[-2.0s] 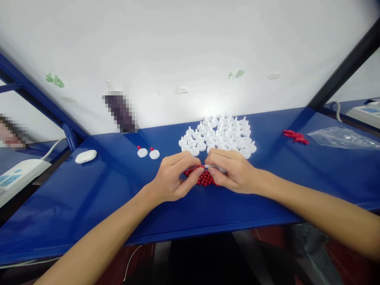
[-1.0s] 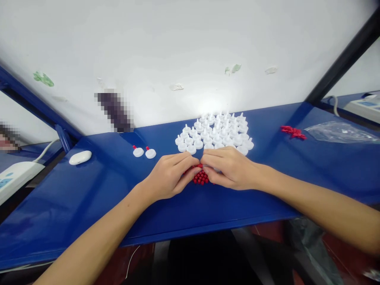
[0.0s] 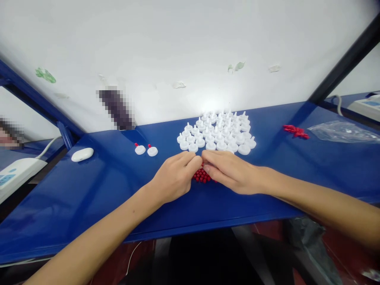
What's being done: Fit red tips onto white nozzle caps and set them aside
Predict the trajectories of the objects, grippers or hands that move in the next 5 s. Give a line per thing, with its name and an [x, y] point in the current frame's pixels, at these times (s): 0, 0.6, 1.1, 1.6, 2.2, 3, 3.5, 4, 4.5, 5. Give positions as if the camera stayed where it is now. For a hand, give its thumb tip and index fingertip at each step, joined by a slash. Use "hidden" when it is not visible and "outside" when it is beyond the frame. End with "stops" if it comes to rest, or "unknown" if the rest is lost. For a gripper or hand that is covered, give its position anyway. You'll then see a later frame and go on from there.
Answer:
white nozzle cap: hidden [208, 161] [211, 161] [215, 161] [224, 168] [219, 163] [217, 159] [216, 163] [216, 163] [209, 163]
small red tip: [202, 161] [204, 158] [206, 158] [207, 158] [207, 162] [207, 165] [202, 165] [202, 167] [202, 169] [196, 161]
left hand: [191, 164]/[194, 177] [195, 164]/[195, 174] [206, 155]/[201, 170] [198, 166]/[199, 175] [202, 163]/[202, 177] [206, 169]/[204, 169] [203, 169]/[202, 167] [204, 172]/[200, 175] [204, 172]/[200, 172] [192, 160]/[192, 166]
right hand: [204, 168]/[216, 174] [208, 165]/[218, 166] [212, 154]/[213, 161] [212, 165]/[217, 162] [209, 164]/[220, 168] [214, 169]/[214, 167] [209, 168]/[207, 158] [209, 173]/[207, 164] [210, 177]/[205, 164] [205, 174]/[202, 161]

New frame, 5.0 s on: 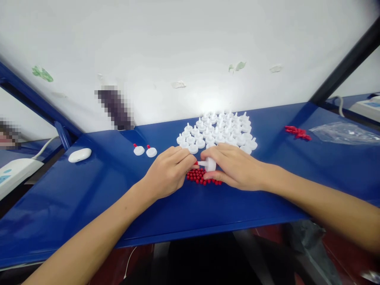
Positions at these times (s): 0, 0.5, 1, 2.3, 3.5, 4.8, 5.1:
white nozzle cap: [210, 165] [210, 167] [211, 164] [212, 164] hidden [160, 152] [159, 153]
small red tip: [196, 163] [197, 164] [194, 160] [204, 165] hidden hidden [159, 147]
white nozzle cap: hidden hidden hidden hidden hidden [214, 160] [209, 154]
left hand: [192, 162]/[192, 168] [194, 164]/[193, 173] [196, 165]/[194, 164] [202, 168]/[193, 175] [206, 176]/[198, 185] [161, 148]/[156, 150] [154, 135]/[152, 142]
right hand: [205, 177]/[202, 163] [204, 180]/[204, 170] [205, 178]/[204, 164] [203, 175]/[209, 171] [211, 170]/[209, 176] [214, 155]/[217, 154] [212, 150]/[213, 153]

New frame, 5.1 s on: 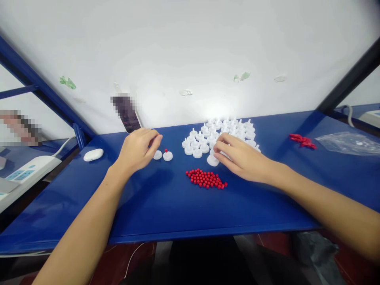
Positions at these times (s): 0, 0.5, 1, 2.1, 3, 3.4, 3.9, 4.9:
white nozzle cap: [213, 159] [203, 164] [185, 153] [200, 168] [202, 175] stops
small red tip: hidden hidden hidden [214, 158] [211, 168] [211, 170] [210, 170] [213, 175]
left hand: [162, 139]/[159, 145] [204, 170]/[203, 160] [189, 154]/[191, 152] [204, 173]/[204, 166] [212, 189]/[206, 176] [213, 190]/[205, 182] [213, 189]/[205, 181] [213, 185]/[205, 183]
right hand: [216, 155]/[217, 158] [210, 163]/[207, 161] [215, 171]/[210, 174] [217, 160]/[214, 159] [213, 169]/[216, 174] [215, 171]/[216, 179] [214, 172]/[219, 180] [213, 177]/[216, 184]

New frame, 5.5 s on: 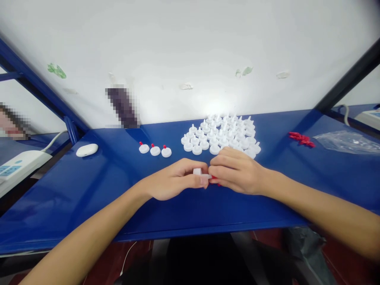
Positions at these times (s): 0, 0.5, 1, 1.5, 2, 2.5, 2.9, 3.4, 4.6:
white nozzle cap: [166, 152] [166, 152] [166, 152] [166, 152] [166, 152] [164, 149] [158, 144] stops
white nozzle cap: [199, 174] [197, 172] [172, 146] [144, 158] [158, 158] [154, 154] [151, 151] stops
small red tip: [213, 177] [210, 170] [176, 142] [145, 148] hidden hidden hidden [145, 145] [145, 145]
white nozzle cap: [197, 150] [197, 150] [197, 150] [197, 150] [200, 152] [202, 157] [203, 158] [192, 156] [189, 153]
left hand: [212, 182]/[205, 189] [208, 179]/[202, 180] [182, 146]/[184, 145] [154, 155]/[149, 158] [165, 151]/[159, 137] [169, 151]/[164, 147] [161, 136]/[157, 135] [199, 161]/[198, 138] [192, 158]/[197, 148]
right hand: [212, 181]/[210, 179] [209, 175]/[208, 173] [212, 159]/[208, 153] [206, 158]/[200, 153] [204, 164]/[199, 152] [206, 165]/[201, 158] [206, 166]/[198, 158] [208, 173]/[192, 147] [214, 170]/[205, 173]

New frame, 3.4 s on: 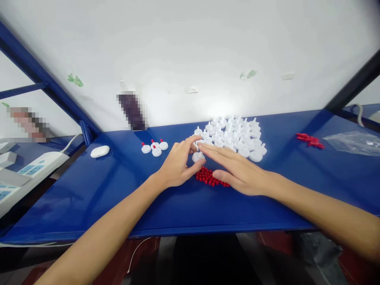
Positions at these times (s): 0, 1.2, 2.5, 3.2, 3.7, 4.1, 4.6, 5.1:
white nozzle cap: [198, 157] [194, 154] [197, 157] [201, 164] [200, 165] [199, 165] [201, 168] [203, 168]
left hand: [204, 162]/[203, 140] [198, 159]/[202, 149] [201, 162]/[203, 156] [208, 172]/[205, 161] [209, 173]/[205, 164] [207, 173]/[205, 163] [209, 175]/[203, 170] [213, 179]/[206, 169]
right hand: [213, 174]/[198, 149] [219, 171]/[210, 174] [216, 165]/[209, 164] [216, 161]/[214, 160] [213, 164]/[208, 160] [213, 164]/[207, 162] [212, 165]/[208, 164] [214, 166]/[215, 167]

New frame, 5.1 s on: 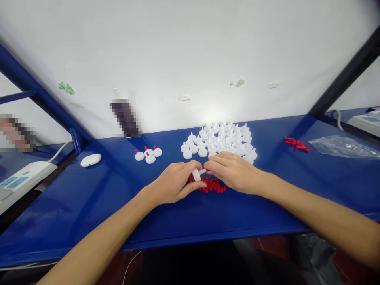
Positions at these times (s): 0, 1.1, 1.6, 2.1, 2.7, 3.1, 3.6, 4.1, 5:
white nozzle cap: [197, 175] [199, 172] [198, 172] [195, 174] [195, 176] [199, 179] [203, 182] [205, 183] [200, 191]
small red tip: [207, 170] [206, 166] [207, 167] [210, 171] [209, 173] [214, 177] [215, 176] [216, 174] [211, 182]
left hand: [207, 185]/[200, 175] [206, 178]/[202, 171] [207, 179]/[199, 170] [207, 184]/[197, 175] [207, 183]/[195, 184] [212, 183]/[202, 191] [211, 196]/[211, 187] [206, 189]/[211, 186] [202, 186]/[197, 192]
right hand: [208, 172]/[209, 173] [205, 167]/[216, 177] [207, 167]/[215, 178] [212, 175]/[206, 175] [212, 175]/[206, 173] [216, 177]/[212, 180] [216, 177]/[214, 182] [217, 177]/[217, 184] [214, 183]/[215, 189]

